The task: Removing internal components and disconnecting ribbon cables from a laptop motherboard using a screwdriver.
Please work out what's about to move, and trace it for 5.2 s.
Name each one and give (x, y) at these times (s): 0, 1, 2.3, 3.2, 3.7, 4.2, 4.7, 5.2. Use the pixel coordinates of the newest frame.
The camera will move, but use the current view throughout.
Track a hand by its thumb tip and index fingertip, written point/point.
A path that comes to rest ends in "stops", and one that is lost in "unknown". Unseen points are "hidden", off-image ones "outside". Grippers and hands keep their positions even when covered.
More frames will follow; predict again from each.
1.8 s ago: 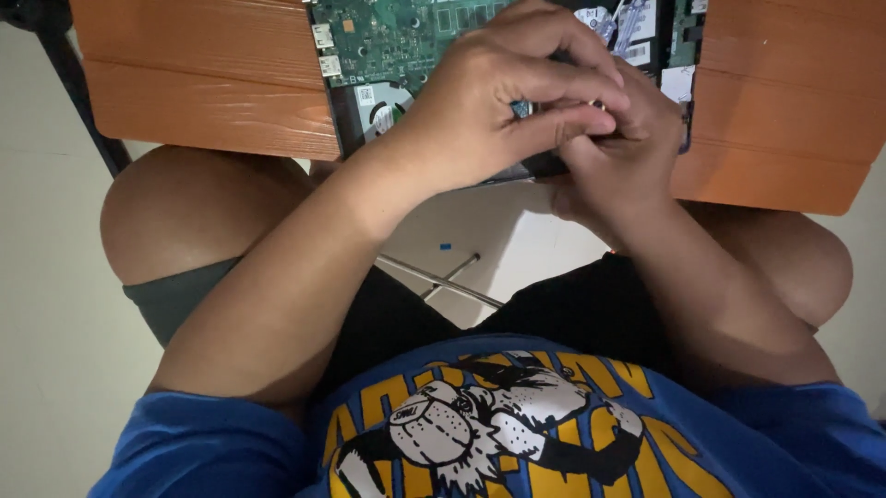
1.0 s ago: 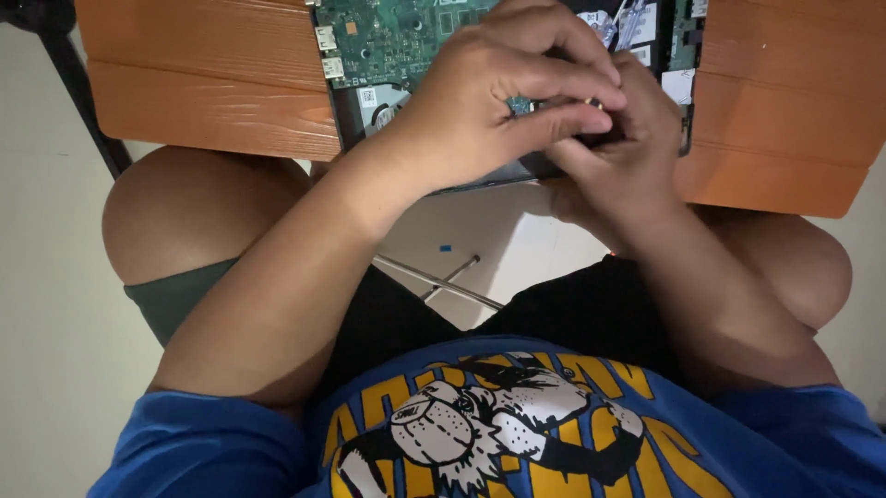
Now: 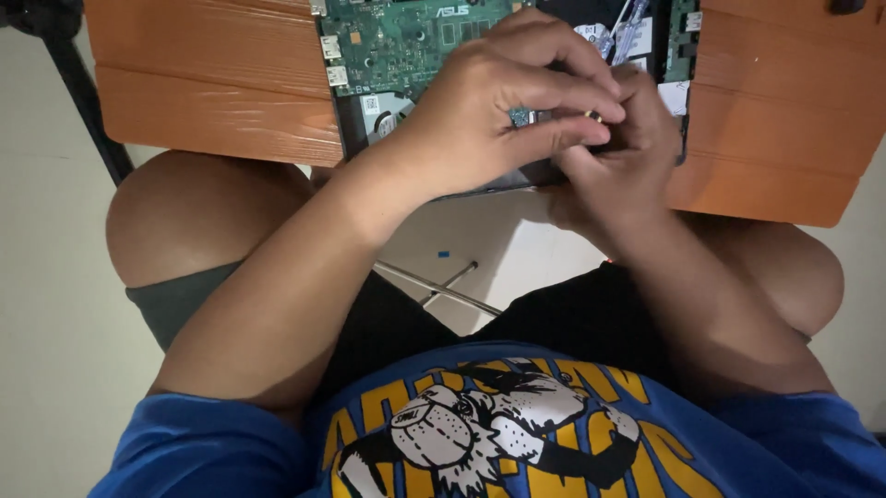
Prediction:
clear blue-handled screwdriver: (631, 33) (631, 33) (631, 33) (669, 9) (648, 11) stops
clear blue-handled screwdriver: (612, 41) (612, 41) (612, 41) (636, 43) (608, 32) stops
left hand: (608, 127)/(624, 110) (607, 134)/(626, 114) (602, 135)/(621, 108) (601, 131)/(619, 110) (599, 130)/(615, 105) (610, 151)/(626, 129) (608, 141)/(622, 119) (606, 133)/(621, 114)
right hand: (560, 120)/(577, 109) (563, 117)/(561, 107) (606, 67)/(607, 30) (631, 57)/(645, 50) (633, 59)/(635, 29) (567, 131)/(562, 123) (574, 126)/(562, 113) (551, 131)/(560, 92)

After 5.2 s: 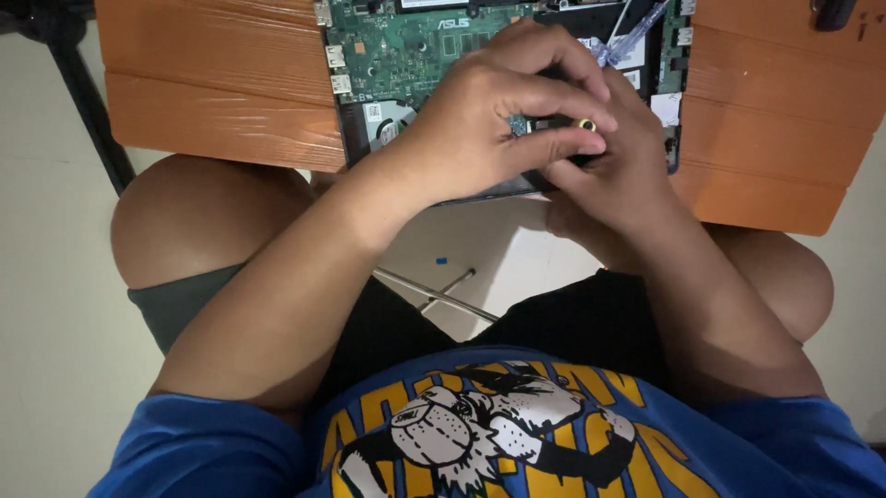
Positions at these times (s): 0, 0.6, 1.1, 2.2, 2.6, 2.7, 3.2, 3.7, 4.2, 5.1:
black screwdriver with yellow cap: (586, 126) (582, 119) (570, 92) (475, 23) (470, 21) (472, 21) (474, 23) (522, 63) (562, 82) (550, 74)
left hand: (603, 143)/(617, 124) (599, 135)/(613, 114) (590, 106)/(602, 85) outside outside outside outside outside (585, 89)/(590, 62) (446, 58)/(423, 73)
right hand: (549, 141)/(558, 104) (538, 137)/(540, 104) (521, 136)/(536, 109) (785, 56)/(777, 71) (796, 71)/(771, 102) (787, 60)/(766, 93) (752, 67)/(738, 68) (754, 37)/(729, 68) (559, 130)/(543, 128) (520, 86)/(514, 88)

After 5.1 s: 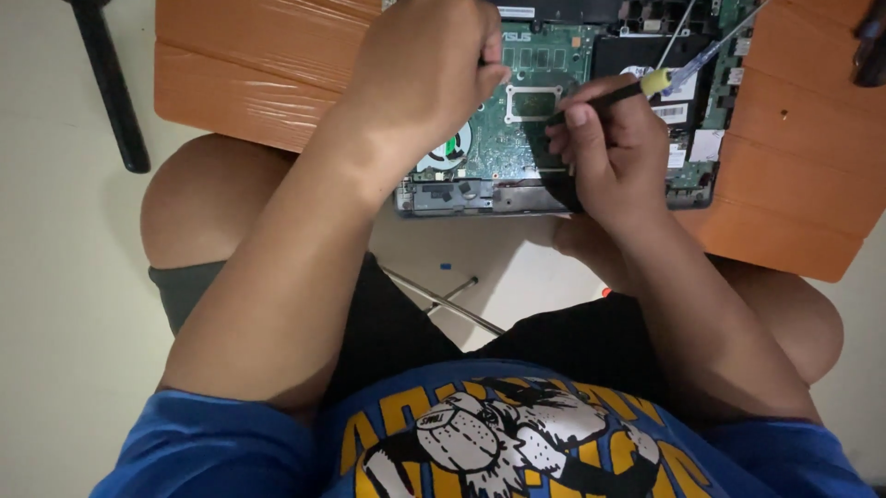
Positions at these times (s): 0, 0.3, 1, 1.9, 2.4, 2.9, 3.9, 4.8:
black screwdriver with yellow cap: (609, 98) (602, 109) (595, 119) (607, 116) (608, 113) (611, 122) (612, 111) (611, 110)
left hand: (502, 70)/(479, 82) (502, 65)/(480, 72) (605, 84)/(591, 89) (627, 134)/(602, 121) (624, 129)/(598, 121) (626, 141)/(606, 129) (611, 123)/(605, 120) (615, 129)/(603, 124)
right hand: (579, 107)/(568, 107) (567, 114)/(558, 114) (554, 129)/(559, 130) (552, 124)/(563, 120) (545, 132)/(568, 117) (547, 129)/(568, 121) (537, 133)/(546, 112) (547, 126)/(545, 110)

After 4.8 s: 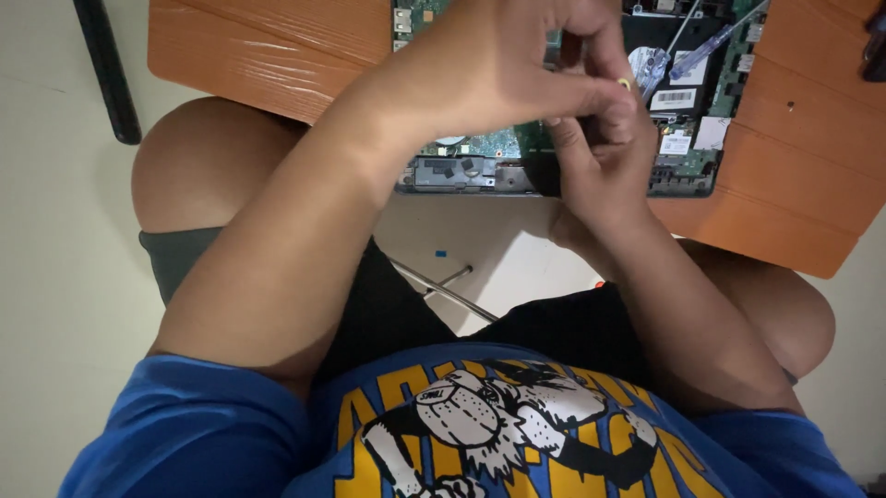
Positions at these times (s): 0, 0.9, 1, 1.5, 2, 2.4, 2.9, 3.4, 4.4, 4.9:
black screwdriver with yellow cap: (622, 87) (624, 84) (635, 106) (637, 112) (624, 78) (619, 77) (617, 77) (614, 75) (618, 74) (619, 58)
left hand: (626, 105)/(615, 99) (625, 96)/(614, 91) (636, 126)/(625, 115) (645, 128)/(628, 117) (632, 97)/(616, 87) (626, 95)/(604, 84) (622, 96)/(601, 81) (621, 98)/(598, 78) (622, 92)/(600, 77) (612, 70)/(604, 54)
right hand: (556, 103)/(554, 88) (542, 110)/(553, 84) (555, 111)/(575, 91) (571, 105)/(585, 89) (555, 105)/(569, 92) (560, 106)/(550, 96) (558, 104)/(550, 69) (565, 106)/(553, 82) (526, 111)/(536, 76) (533, 111)/(540, 98)

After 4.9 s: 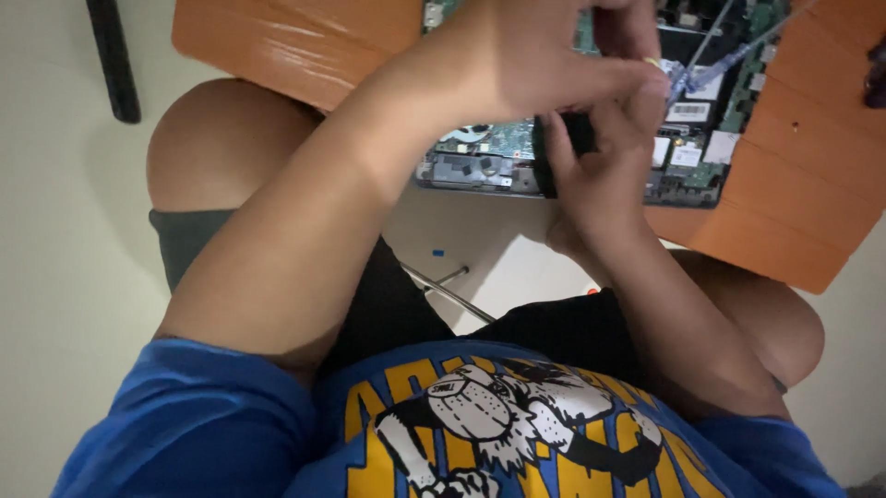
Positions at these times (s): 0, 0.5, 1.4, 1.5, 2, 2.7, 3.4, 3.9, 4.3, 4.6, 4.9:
black screwdriver with yellow cap: (649, 65) (572, 46) (558, 21) (559, 20) (572, 17) (575, 28) (671, 85) (609, 10) (590, 1) (595, 6) (599, 10)
right hand: (555, 112)/(562, 100) (552, 107)/(568, 110) (770, 113)/(758, 115) outside (828, 121)/(813, 138) (864, 118)/(836, 124) (667, 114)/(654, 107) (549, 61)/(551, 54) (537, 58)/(539, 52) (538, 57)/(537, 54) (538, 67)/(554, 55)

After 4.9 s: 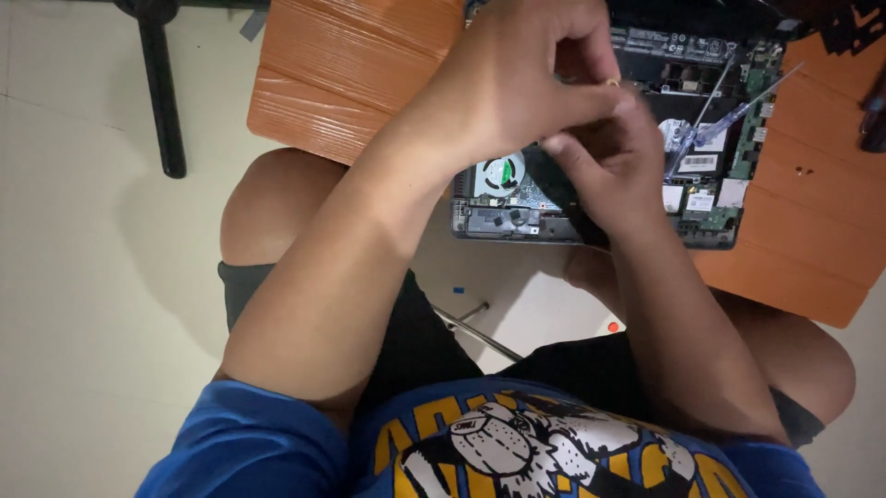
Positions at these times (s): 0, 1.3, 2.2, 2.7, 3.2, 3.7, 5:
black screwdriver with yellow cap: (611, 84) (601, 107) (611, 112) (606, 112) (605, 111) (603, 104) (601, 105)
left hand: (624, 96)/(604, 91) (612, 120)/(590, 104) (624, 126)/(596, 113) (612, 122)/(598, 112) (621, 128)/(593, 111) (611, 116)/(590, 106) (611, 118)/(588, 108)
right hand: (556, 128)/(570, 117) (566, 120)/(579, 135) (565, 113)/(581, 125) (564, 127)/(563, 126) (570, 123)/(572, 111) (553, 119)/(555, 109) (546, 131)/(539, 111)

